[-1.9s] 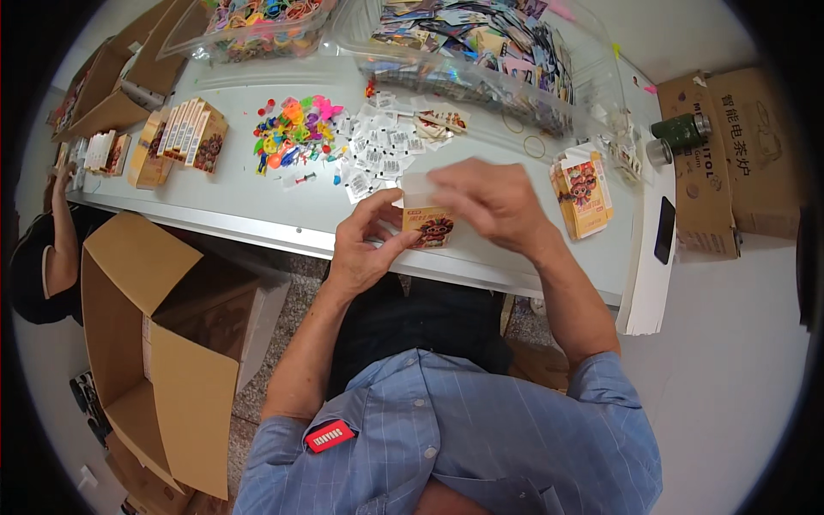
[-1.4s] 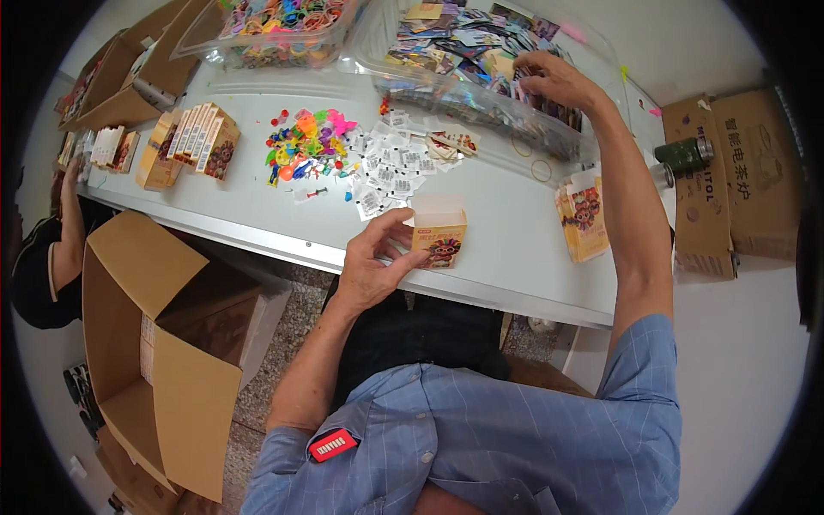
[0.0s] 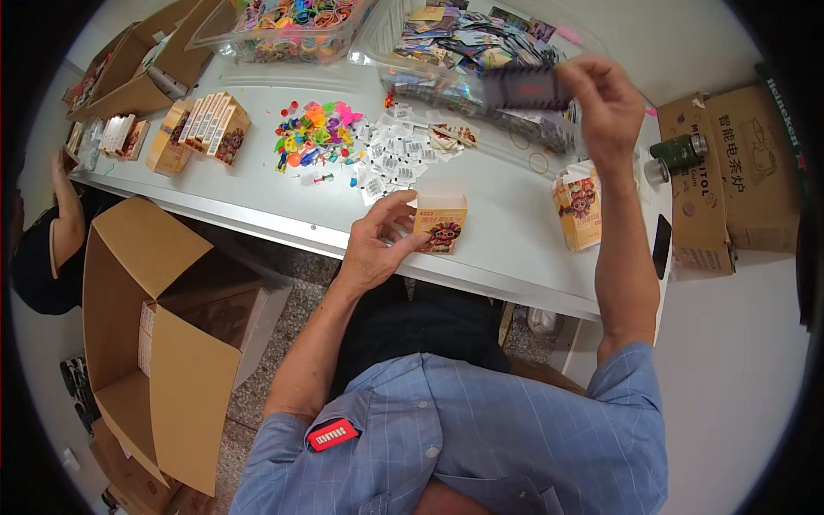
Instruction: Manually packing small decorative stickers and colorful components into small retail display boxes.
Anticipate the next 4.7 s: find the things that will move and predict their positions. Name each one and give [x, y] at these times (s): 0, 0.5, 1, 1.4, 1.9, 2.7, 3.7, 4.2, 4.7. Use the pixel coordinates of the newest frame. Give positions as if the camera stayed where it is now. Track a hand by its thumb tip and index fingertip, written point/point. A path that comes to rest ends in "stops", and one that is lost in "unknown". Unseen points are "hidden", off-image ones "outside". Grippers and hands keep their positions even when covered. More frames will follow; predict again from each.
dark film-strip card: [525, 89] [462, 182] [452, 188] [443, 194] [446, 201] [438, 216] [447, 235] [449, 232] [447, 228]
small yellow-backed sticker: hidden hidden hidden hidden hidden hidden [469, 136] [492, 130] [485, 194]
left hand: [425, 238]/[413, 193] [427, 238]/[416, 195] [427, 240]/[416, 196] [427, 240]/[414, 196] [428, 240]/[415, 195] [428, 246]/[418, 204] [427, 252]/[427, 228] stops
right hand: [565, 71]/[563, 64] [465, 164]/[467, 154] [442, 168]/[438, 156] [458, 200]/[454, 186] [467, 197]/[464, 184] [461, 227]/[457, 221] [479, 146]/[477, 138] [503, 135]/[501, 139] [511, 197]/[506, 203]

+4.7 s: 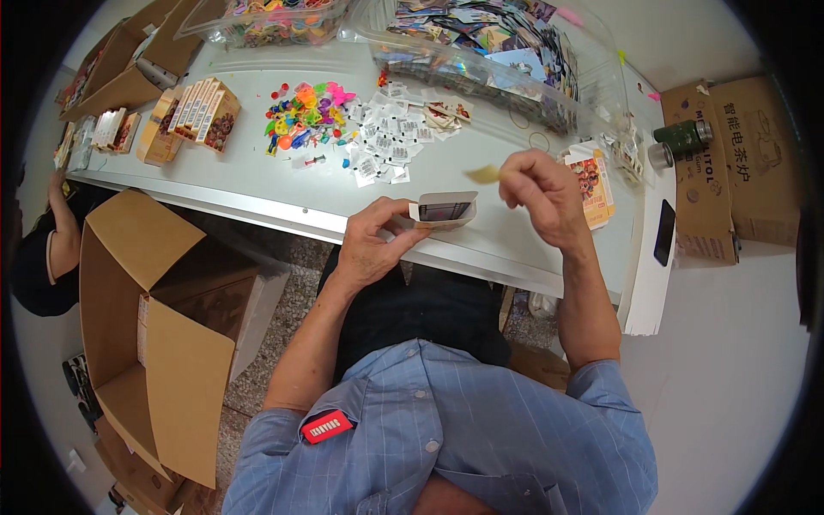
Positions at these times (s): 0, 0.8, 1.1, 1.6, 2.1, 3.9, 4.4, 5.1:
small orange printed retail box: [444, 212] [402, 252] [367, 252] [351, 248] [359, 219] [310, 231] [300, 234] [301, 221]
dark film-strip card: [443, 210] [400, 249] [365, 250] [349, 245] [357, 209] [303, 221] [294, 224] [294, 206]
small yellow-backed sticker: [483, 174] [407, 256] [373, 257] [359, 248] hidden hidden hidden hidden
small white printed packet: hidden hidden [377, 164] [381, 161] [360, 207] hidden hidden hidden
tiny red and blue toy: [314, 160] [314, 160] [314, 160] [314, 160] [314, 160] [287, 214] hidden hidden
orange plastic toy scoop: hidden hidden hidden hidden [285, 141] [285, 141] [282, 155] [276, 178]
left hand: [423, 234]/[421, 207] [387, 272]/[380, 247] [359, 277]/[348, 255] [348, 272]/[335, 251] [348, 246]/[332, 217] [306, 257]/[289, 236] [298, 262]/[281, 243] [297, 245]/[280, 225]
right hand: [509, 176]/[504, 183] [395, 175]/[391, 154] [379, 173]/[374, 155] [388, 163]/[390, 160] [379, 210]/[364, 197] [304, 197]/[287, 192] [290, 142]/[282, 137] [287, 177]/[271, 169]

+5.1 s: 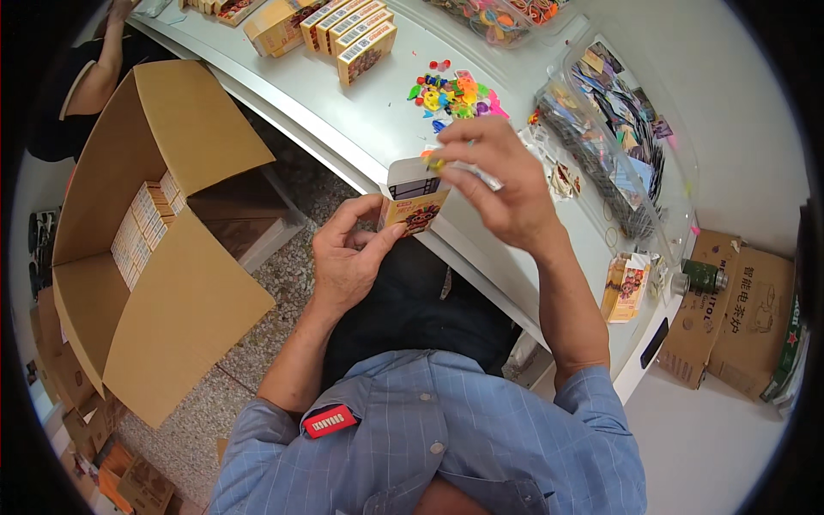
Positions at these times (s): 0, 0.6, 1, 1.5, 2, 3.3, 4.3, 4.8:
small orange printed retail box: [413, 207] [404, 215] [388, 211] [394, 208] [386, 219] [529, 257] [524, 262] [528, 266]
dark film-strip card: [413, 189] [403, 200] [388, 198] [393, 196] [385, 207] [537, 244] [532, 248] [537, 254]
small yellow plastic toy: hidden hidden [459, 93] [463, 149] hidden hidden hidden hidden
left hand: [397, 229]/[387, 199] [386, 239]/[377, 210] [376, 237]/[365, 209] [380, 234]/[369, 206] [375, 246]/[364, 218] [506, 262]/[510, 237] [507, 262]/[522, 241] [518, 258]/[527, 246]
right hand: [453, 169]/[444, 152] [467, 106]/[466, 91] [463, 103]/[461, 88] [480, 155]/[466, 133] [486, 150]/[486, 139] [547, 267]/[548, 244] [533, 267]/[546, 251] [539, 272]/[550, 264]

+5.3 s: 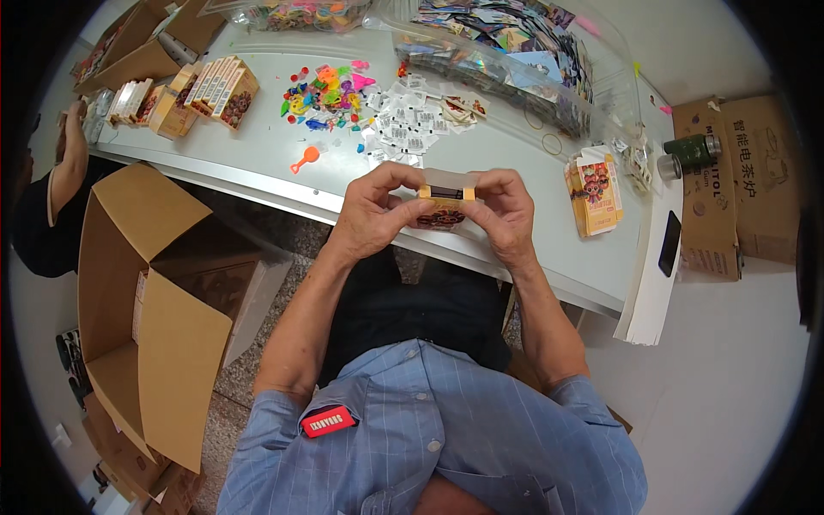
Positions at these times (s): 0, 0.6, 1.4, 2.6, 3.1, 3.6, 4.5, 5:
small orange printed retail box: [443, 206] [442, 207] [443, 210] [433, 197] [248, 96] stops
small orange printed retail box: [596, 189] [596, 189] [596, 189] [596, 189] [596, 189] [594, 181] [430, 268] [406, 279]
left hand: [427, 203]/[427, 185] [426, 208]/[434, 187] [432, 199]/[441, 185] [411, 238]/[404, 201] [251, 118]/[208, 109] [295, 159]/[270, 144] [456, 295]/[451, 230] [398, 277]/[377, 245]
right hand: [463, 209]/[466, 192] [461, 211]/[456, 193] [466, 202]/[458, 189] [462, 197]/[461, 171] [443, 233]/[438, 217] [580, 200]/[623, 175] [416, 303]/[468, 248] [425, 280]/[418, 274]

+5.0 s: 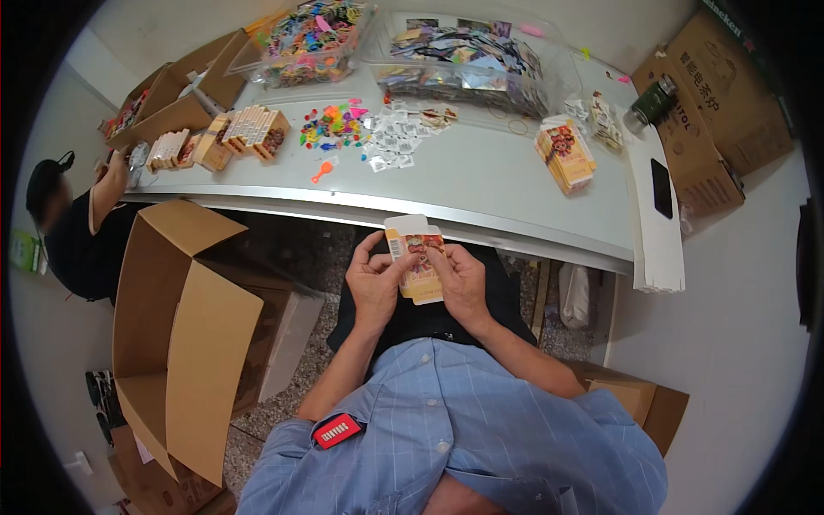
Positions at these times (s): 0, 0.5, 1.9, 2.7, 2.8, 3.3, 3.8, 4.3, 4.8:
small orange printed retail box: [417, 260] [414, 287] [420, 298] [445, 171] [451, 171] stops
blue picture card: [474, 72] [474, 72] [474, 72] [474, 72] [474, 72] [486, 38] [451, 132] [457, 172] [455, 165]
left hand: [408, 256]/[388, 234] [403, 298]/[398, 269] [408, 317]/[410, 303] [441, 191]/[434, 163] [444, 193]/[438, 162] [443, 190]/[434, 159] [442, 192]/[439, 167] stops
right hand: [432, 254]/[427, 253] [422, 291]/[421, 266] [458, 273]/[445, 265] [494, 62]/[493, 33] [495, 63]/[480, 38] [500, 47]/[491, 31] [472, 137]/[467, 112] [478, 123]/[474, 118] [462, 127]/[463, 120]

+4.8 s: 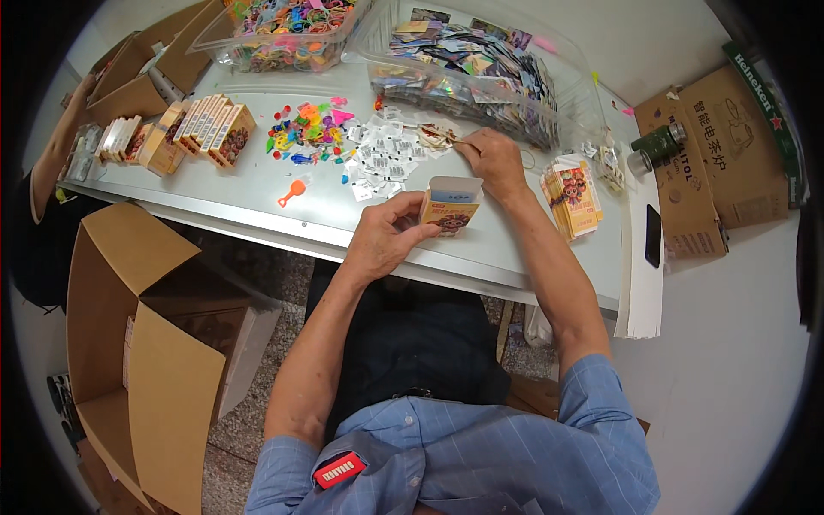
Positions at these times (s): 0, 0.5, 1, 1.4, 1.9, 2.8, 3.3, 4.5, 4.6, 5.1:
small orange printed retail box: [451, 210] [449, 206] [442, 235] [387, 292] [378, 281] [363, 232] [447, 217] stops
blue picture card: [452, 197] [450, 194] [443, 230] [386, 287] [376, 275] [360, 220] [443, 207] [432, 206] [431, 211] hidden
small yellow-backed sticker: [455, 142] [488, 179] hidden hidden hidden hidden hidden hidden hidden hidden
small white printed packet: hidden hidden hidden hidden [417, 185] [431, 188] [465, 210] [451, 206] stops
left hand: [435, 231]/[434, 199] [436, 227]/[432, 197] [429, 258]/[422, 228] [386, 316]/[374, 288] [378, 307]/[362, 277] [365, 261]/[348, 234] [431, 237]/[428, 204] [430, 238]/[426, 207] [425, 241]/[423, 208] [426, 210]/[434, 194]
right hand: [459, 147]/[461, 138] [498, 179]/[495, 174] [480, 172]/[474, 160] [409, 196]/[411, 179] [423, 191]/[424, 186] [449, 198]/[446, 199] [494, 209]/[491, 202] [478, 198]/[462, 189] [472, 203]/[458, 192] [468, 207]/[455, 194]

